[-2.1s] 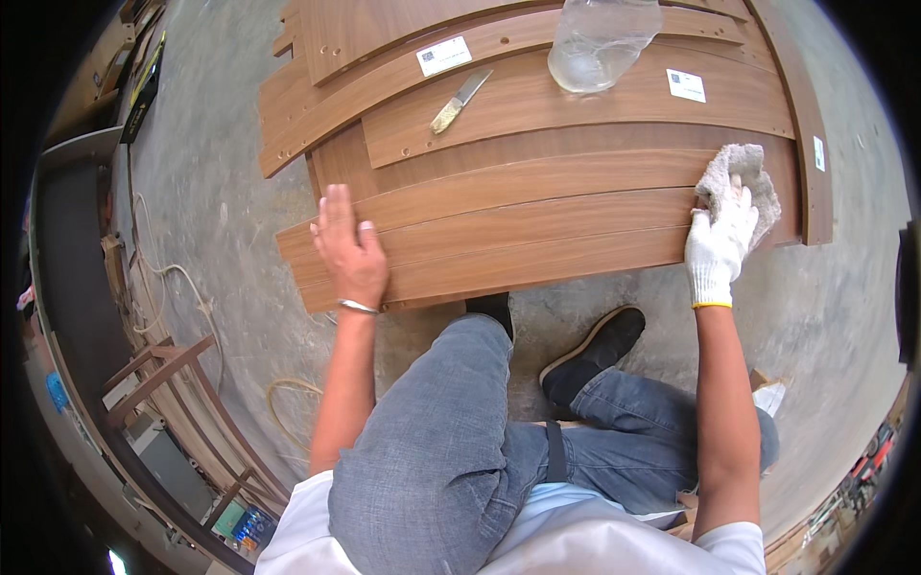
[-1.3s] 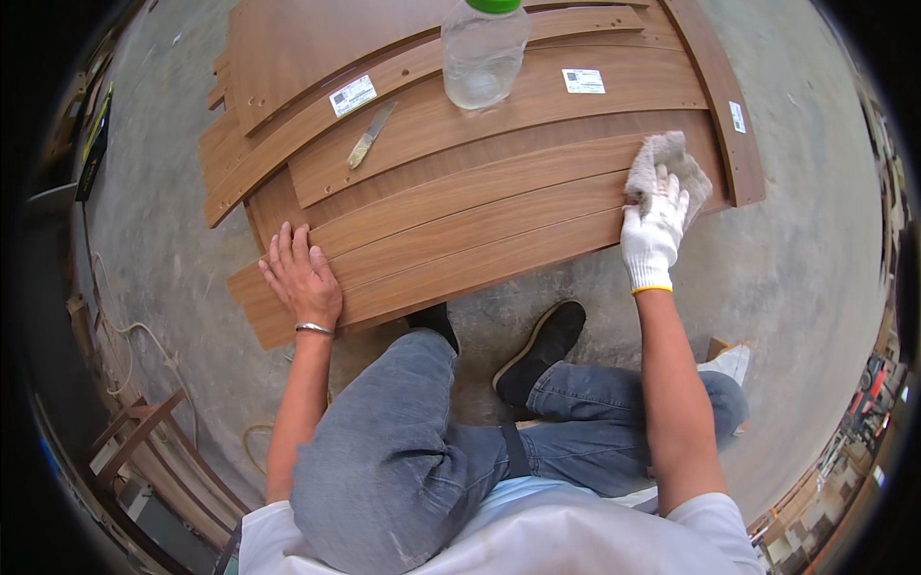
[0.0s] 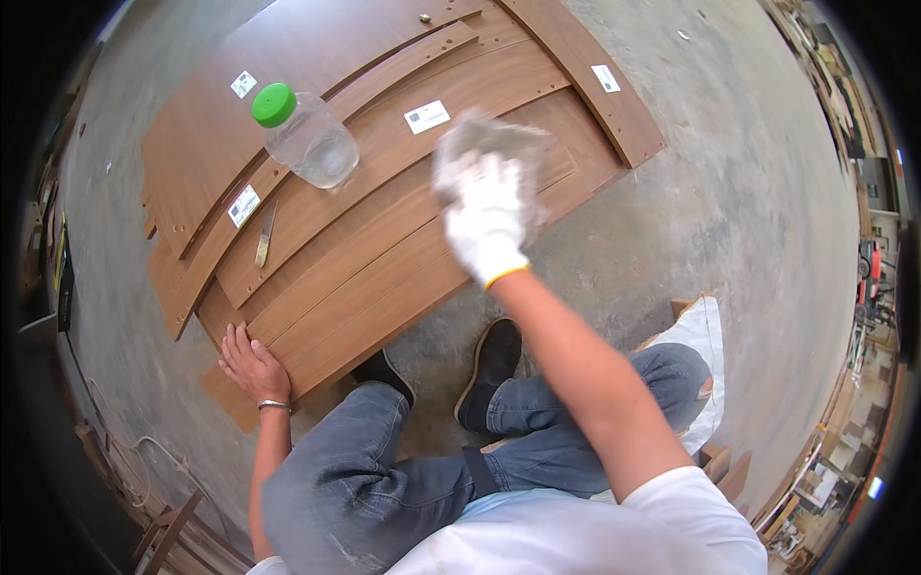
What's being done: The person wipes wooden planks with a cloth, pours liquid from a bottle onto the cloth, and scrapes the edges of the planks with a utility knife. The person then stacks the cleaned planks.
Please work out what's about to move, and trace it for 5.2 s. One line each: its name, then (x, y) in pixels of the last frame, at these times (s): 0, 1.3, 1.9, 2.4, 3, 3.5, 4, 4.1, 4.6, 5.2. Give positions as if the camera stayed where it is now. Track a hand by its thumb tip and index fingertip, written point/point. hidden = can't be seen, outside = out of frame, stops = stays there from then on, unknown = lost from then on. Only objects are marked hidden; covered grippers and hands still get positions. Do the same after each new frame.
grey cloth rag: (489, 165) (566, 161) (566, 140) (553, 132) (494, 198) (571, 151) (583, 161) (598, 158) (543, 193) (525, 214)
left hand: (255, 338)/(241, 319) (452, 294)/(422, 218) (460, 290)/(432, 214) (458, 292)/(429, 218) (453, 291)/(423, 216) unknown
right hand: (461, 201)/(479, 159) (529, 202)/(544, 162) (528, 163)/(547, 131) (511, 150)/(531, 122) (471, 248)/(472, 205) (535, 184)/(557, 151) (544, 192)/(563, 164) (556, 181)/(576, 159) (501, 242)/(522, 200) (497, 266)/(503, 223)

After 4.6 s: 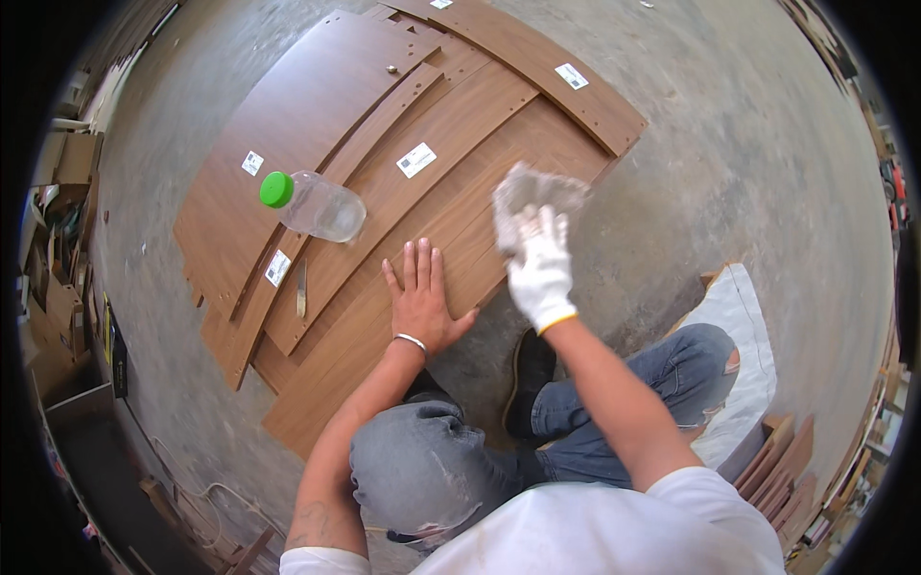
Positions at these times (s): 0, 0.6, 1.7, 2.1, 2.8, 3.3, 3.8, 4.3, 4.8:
grey cloth rag: (537, 204) (525, 228) (543, 201) (466, 293) (522, 247) (550, 210) (539, 223) (432, 343) (471, 370)
left hand: (472, 312)/(433, 250) (473, 308)/(434, 245) (429, 344)/(442, 310) (402, 387)/(406, 357) (394, 385)/(408, 362) (399, 390)/(410, 363) (395, 387)/(409, 361) (409, 392)/(403, 356) (397, 388)/(410, 352)
right hand: (509, 259)/(518, 215) (510, 281)/(506, 241) (528, 251)/(528, 212) (465, 339)/(457, 299) (509, 289)/(517, 245) (536, 257)/(544, 216) (516, 275)/(528, 231) (430, 396)/(417, 356) (473, 360)/(465, 365)

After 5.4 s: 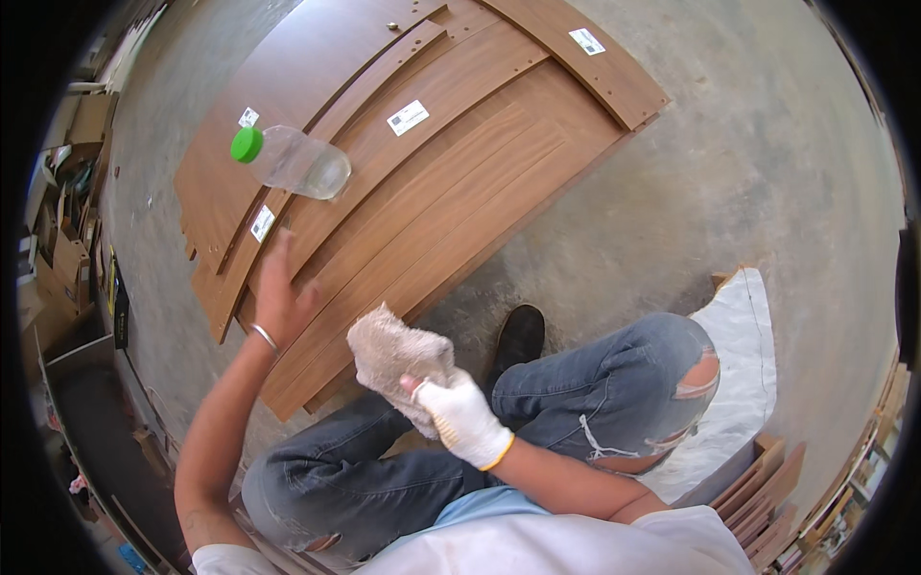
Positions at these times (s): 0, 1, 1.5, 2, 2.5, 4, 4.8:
grey cloth rag: (400, 362) (405, 337) (384, 357) (376, 363) (389, 353) (271, 343) (255, 377)
clear plastic bottle with green cap: (294, 161) (264, 345) (251, 390) (251, 409) (274, 263) (302, 196) (302, 196)
left hand: (311, 285)/(289, 236) (261, 350)/(266, 318) (251, 378)/(257, 365) (262, 393)/(261, 382) (293, 275)/(264, 249) (410, 298)/(386, 268) (415, 307)/(395, 265)
right hand: (406, 381)/(398, 371) (426, 343)/(404, 325) (413, 343)/(377, 332) (406, 365)/(379, 338) (422, 344)/(397, 322) (298, 372)/(269, 360) (272, 382)/(254, 396)

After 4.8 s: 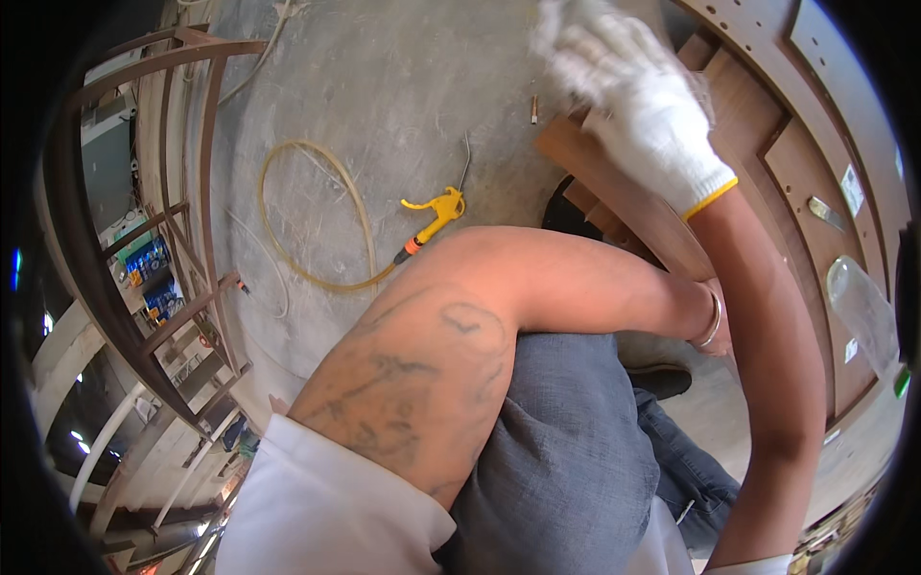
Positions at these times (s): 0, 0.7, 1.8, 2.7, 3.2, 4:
grey cloth rag: (604, 57) (661, 181) (604, 75) (671, 113) (793, 276) (756, 246)
narrow brown wooden plank: (739, 243) (739, 243) (739, 243) (739, 243) (739, 243) (718, 220)
narrow brown wooden plank: (761, 216) (761, 216) (761, 216) (761, 216) (761, 216) (748, 185)
left hand: (735, 357)/(772, 335) (728, 341)/(749, 327) (729, 341)/(750, 321) (728, 347)/(766, 323) (746, 294)/(746, 275) (609, 62)/(590, 42)
right hand: (601, 96)/(552, 49) (691, 250)/(654, 214) (583, 132)/(540, 91) (682, 184)/(661, 127) (759, 332)/(770, 284) (723, 305)/(736, 256)

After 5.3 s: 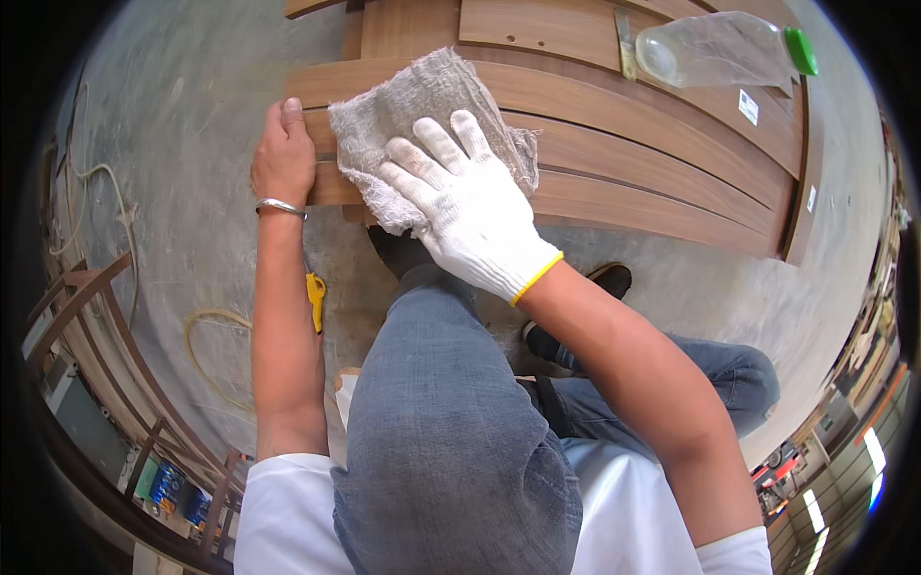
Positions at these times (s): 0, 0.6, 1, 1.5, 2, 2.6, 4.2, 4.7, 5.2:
grey cloth rag: (427, 137) (466, 141) (618, 167) (420, 138) (454, 138) (512, 148) (624, 214) (534, 188) (624, 209)
narrow brown wooden plank: (544, 196) (551, 200) (542, 193) (541, 197) (555, 199) (561, 195) (566, 191) (575, 183) (589, 184)
narrow brown wooden plank: (554, 147) (560, 146) (540, 140) (546, 143) (567, 146) (567, 143) (582, 147) (597, 147) (608, 151)
narrow brown wooden plank: (561, 98) (568, 100) (547, 92) (555, 98) (575, 102) (575, 100) (588, 106) (603, 107) (614, 111)
left hand: (293, 99)/(285, 104) (328, 83)/(304, 61) (325, 86)/(298, 63) (322, 85)/(300, 63) (325, 86)/(306, 65) (326, 90)/(305, 69) (322, 88)/(304, 64) stops
right hand: (425, 211)/(393, 167) (447, 209)/(429, 162) (608, 243)/(598, 182) (406, 200)/(387, 163) (442, 201)/(421, 163) (510, 220)/(480, 165) (601, 262)/(601, 217) (521, 253)/(507, 224) (601, 259)/(594, 222)

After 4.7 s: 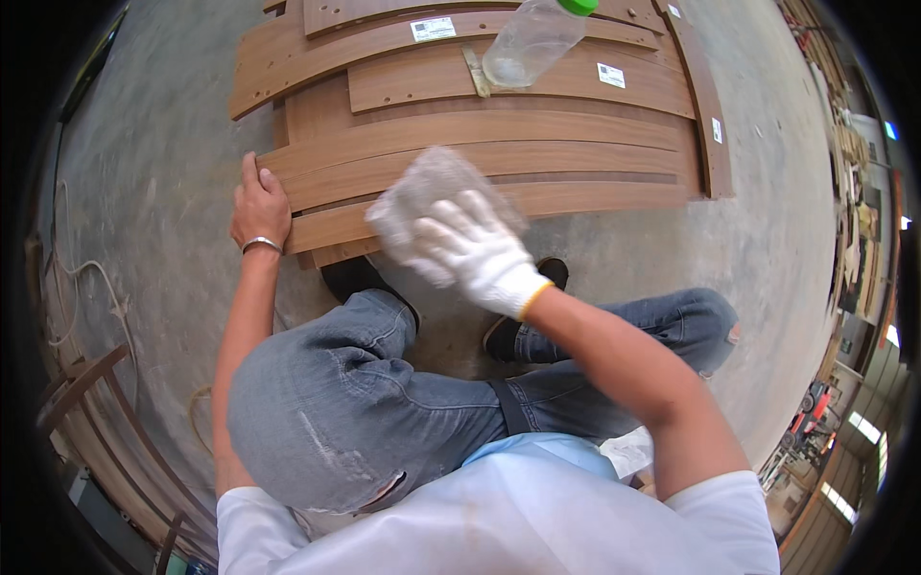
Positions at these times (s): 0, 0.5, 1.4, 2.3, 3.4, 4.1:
grey cloth rag: (439, 208) (524, 203) (595, 191) (617, 137) (616, 139) (607, 135)
narrow brown wooden plank: (486, 200) (495, 195) (477, 207) (444, 226) (440, 218) (446, 213)
narrow brown wooden plank: (482, 160) (490, 159) (472, 169) (435, 183) (429, 176) (431, 165)
narrow brown wooden plank: (479, 126) (487, 126) (470, 134) (429, 146) (423, 140) (425, 130)
left hand: (267, 170)/(251, 153) (269, 169)/(253, 152) (262, 177)/(246, 159) (388, 238)/(407, 205) (394, 216)/(410, 180) (368, 199)/(361, 158)
right hand: (444, 265)/(425, 243) (518, 252)/(502, 223) (612, 233)/(589, 208) (612, 176)/(608, 139) (613, 179)/(606, 138) (585, 188)/(584, 130)

